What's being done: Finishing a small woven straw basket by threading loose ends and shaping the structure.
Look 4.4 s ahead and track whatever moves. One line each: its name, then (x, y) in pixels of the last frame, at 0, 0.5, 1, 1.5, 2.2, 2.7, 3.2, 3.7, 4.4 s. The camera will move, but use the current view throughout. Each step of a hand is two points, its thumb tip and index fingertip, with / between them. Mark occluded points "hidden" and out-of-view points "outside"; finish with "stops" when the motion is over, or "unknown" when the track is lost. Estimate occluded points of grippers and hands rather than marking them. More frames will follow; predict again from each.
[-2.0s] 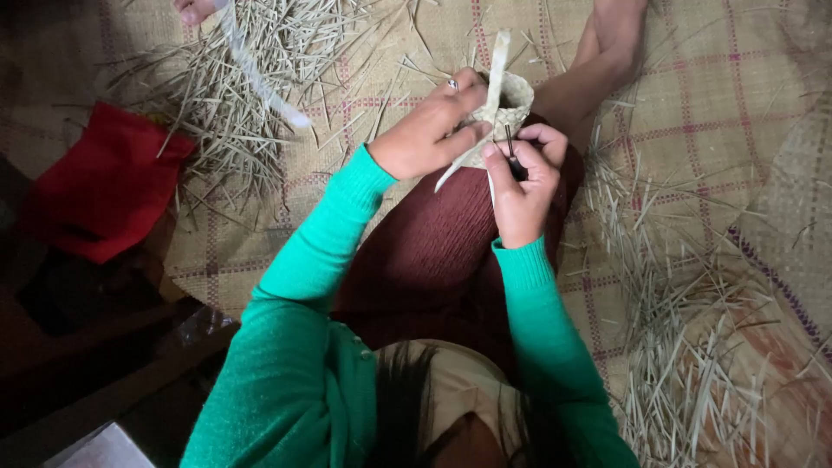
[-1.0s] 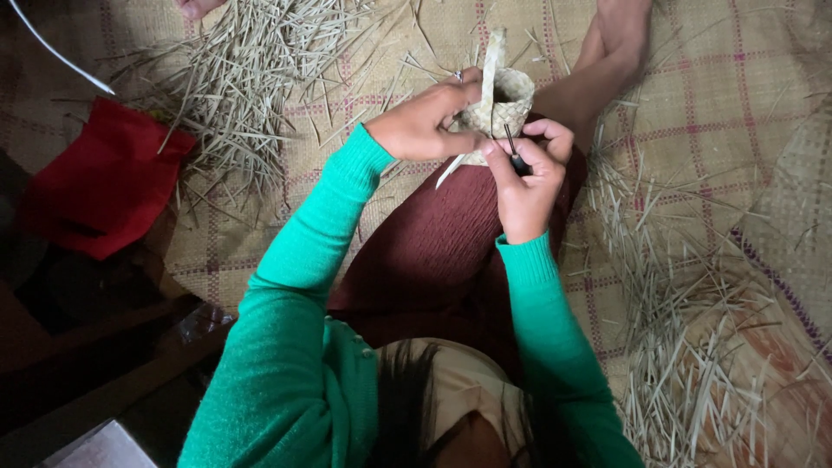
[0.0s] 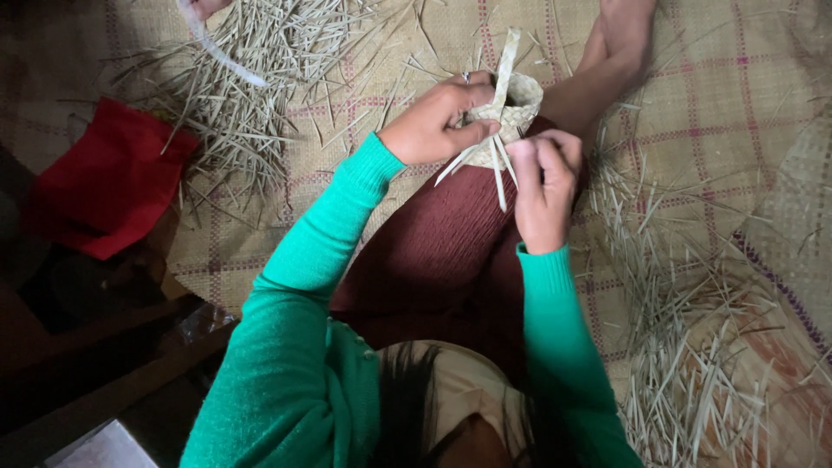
left hand: (490, 132)/(495, 107) (491, 128)/(486, 127) (491, 129)/(502, 125) (490, 130)/(506, 124) (490, 129)/(492, 128) (494, 125)/(500, 123) stops
right hand: (518, 149)/(513, 147) (527, 167)/(519, 140) (529, 166)/(518, 138) (519, 153)/(520, 143) (522, 156)/(521, 146) (522, 161)/(516, 141) (531, 176)/(515, 136) (522, 162)/(516, 144) (525, 162)/(515, 136)

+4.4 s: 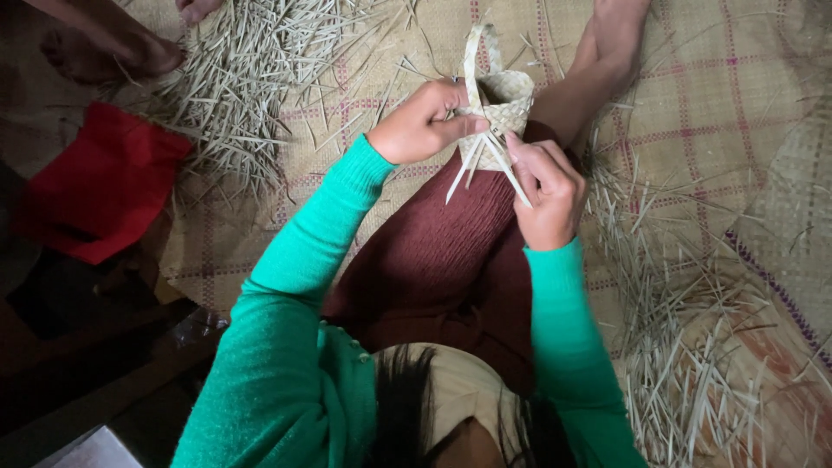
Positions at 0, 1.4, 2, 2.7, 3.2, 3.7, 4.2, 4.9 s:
small woven straw basket with handle: (497, 118) (509, 125) (519, 123) (505, 137) (503, 147) (493, 146) (485, 147) (477, 157)
black-handled metal weaving tool: (502, 137) hidden hidden (513, 165) (505, 173) (498, 169) (495, 163) (494, 162)
left hand: (483, 127)/(488, 124) (516, 154)/(505, 104) (498, 155)/(482, 153) (496, 154)/(486, 138) (497, 160)/(481, 146) (475, 158)/(467, 151) (456, 140)/(453, 135) (460, 146)/(457, 132)
right hand: (517, 162)/(507, 137) (523, 158)/(524, 157) (519, 163)/(525, 164) (518, 172)/(518, 175) (505, 178)/(514, 180) (499, 174)/(506, 179) (499, 172)/(503, 177) (498, 175)/(510, 145)

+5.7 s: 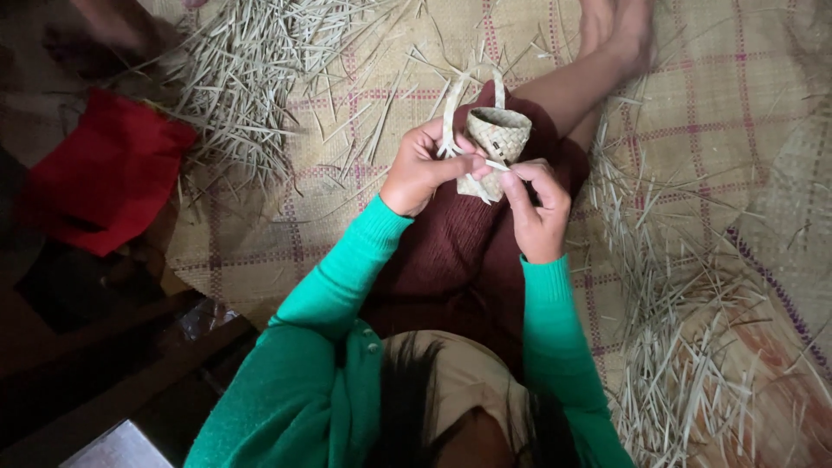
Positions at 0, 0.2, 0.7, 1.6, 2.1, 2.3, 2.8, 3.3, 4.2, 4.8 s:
small woven straw basket with handle: (491, 151) (494, 148) (484, 142) (478, 160) stops
black-handled metal weaving tool: (502, 157) (507, 156) (502, 159) (493, 164) (488, 164) stops
left hand: (481, 164)/(471, 148) (478, 159)/(431, 85) (486, 171)/(487, 166) (474, 160)/(470, 158) (468, 160)/(464, 157) (466, 162)/(462, 161) (470, 159)/(461, 160) (469, 154)/(458, 157) (466, 161)/(466, 152) (460, 163)/(460, 151)

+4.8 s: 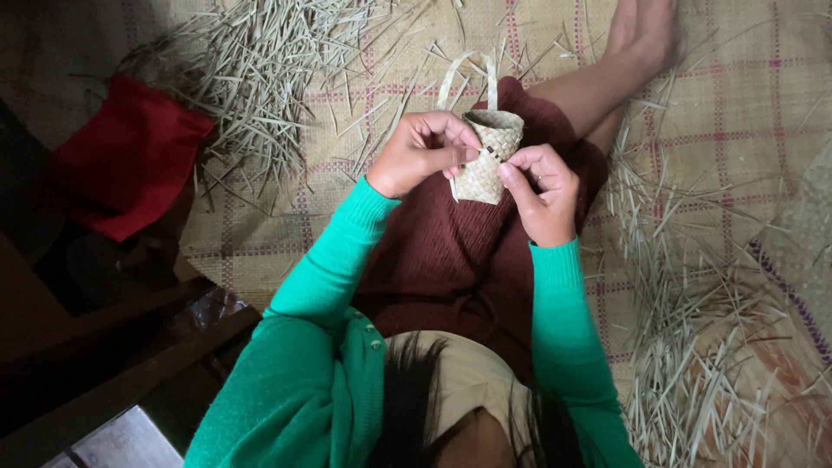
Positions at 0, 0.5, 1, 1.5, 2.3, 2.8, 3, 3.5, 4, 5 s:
black-handled metal weaving tool: (498, 157) (498, 159) (497, 167) (499, 171) hidden hidden hidden hidden (541, 210) (518, 174)
left hand: (472, 157)/(472, 145) (480, 156)/(478, 146) (474, 156)/(478, 146) (477, 156)/(491, 119) (439, 105)/(456, 95) (470, 194)/(473, 154) (474, 157)/(464, 161) (481, 153)/(490, 138) (491, 166)/(505, 144) (484, 181)/(498, 147)
right hand: (503, 167)/(509, 167) (503, 165)/(507, 165) (499, 171)/(494, 161) (503, 185)/(498, 165) (506, 205)/(493, 173) (525, 201)/(507, 179) (527, 204)/(511, 182) (526, 207)/(513, 185) (532, 212)/(529, 217) (498, 178)/(498, 181)

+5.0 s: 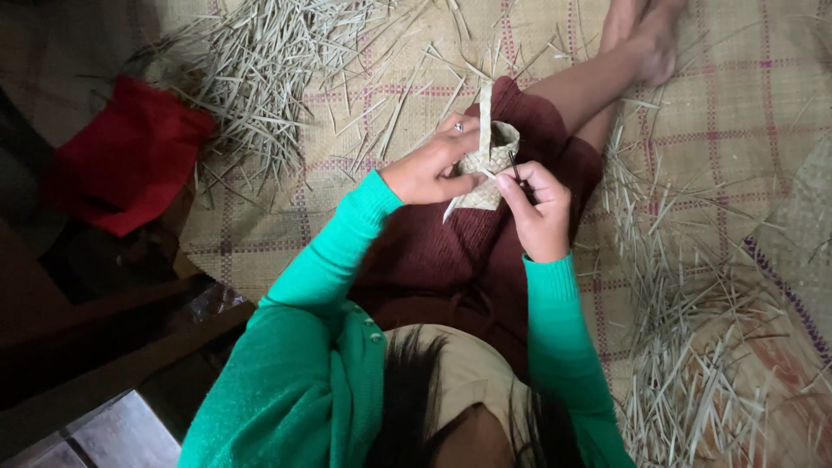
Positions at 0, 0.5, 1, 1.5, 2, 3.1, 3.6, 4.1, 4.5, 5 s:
black-handled metal weaving tool: (517, 175) (524, 180) (520, 193) (515, 206) (545, 185) (523, 156) (532, 156) (538, 160) (548, 155) (532, 144)
left hand: (484, 182)/(498, 149) (487, 169)/(478, 138) (489, 165)/(493, 151) (495, 171)/(504, 154) (498, 174)/(502, 138) (487, 182)/(480, 173) (492, 167)/(493, 123) (494, 183)/(504, 160) (494, 169)/(501, 158) (486, 157)/(491, 145)
right hand: (498, 180)/(498, 183) (504, 177)/(501, 181) (530, 164)/(518, 149) (484, 189)/(491, 188) (512, 165)/(526, 138) (491, 154)/(494, 156) (500, 150)/(505, 154) (507, 162)/(516, 149) (515, 160)/(520, 150) (512, 148)/(508, 134)

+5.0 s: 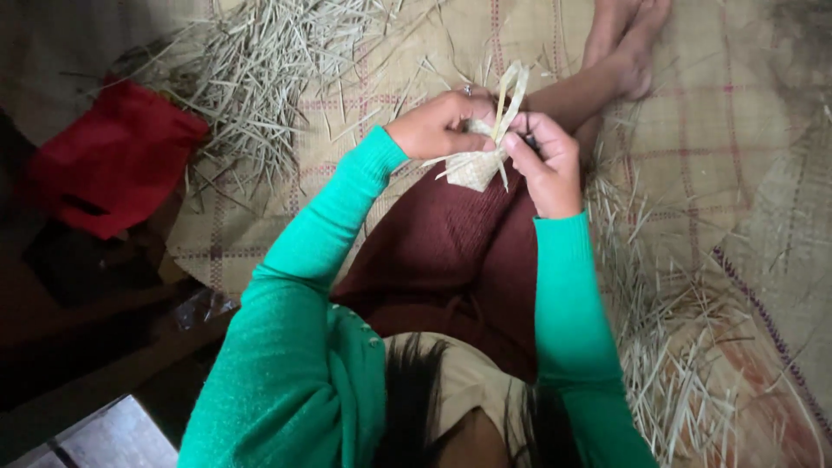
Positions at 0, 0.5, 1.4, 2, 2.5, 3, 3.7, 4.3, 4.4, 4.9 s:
small woven straw basket with handle: (481, 151) (480, 140) (486, 143) (482, 144) (479, 139) (477, 137) (472, 130) (476, 135) stops
black-handled metal weaving tool: (530, 138) (535, 131) (529, 162) (525, 163) (519, 160) (527, 171) (496, 166) (526, 147) (537, 131) (520, 155)
left hand: (485, 149)/(490, 138) (492, 132)/(497, 125) (485, 138)/(491, 135) (477, 136)/(481, 130) (488, 139)/(499, 132) (481, 131)/(486, 124) (458, 140)/(481, 118) (464, 142)/(479, 128) (464, 137)/(486, 117) (474, 156)/(485, 133)
right hand: (510, 141)/(507, 127) (509, 122)/(516, 112) (507, 162)/(507, 163) (503, 165)/(503, 165) (498, 160)/(498, 162) (499, 156)/(503, 150) (465, 154)/(477, 161) (496, 137)/(497, 131) (508, 130)/(515, 112) (497, 148)/(493, 145)

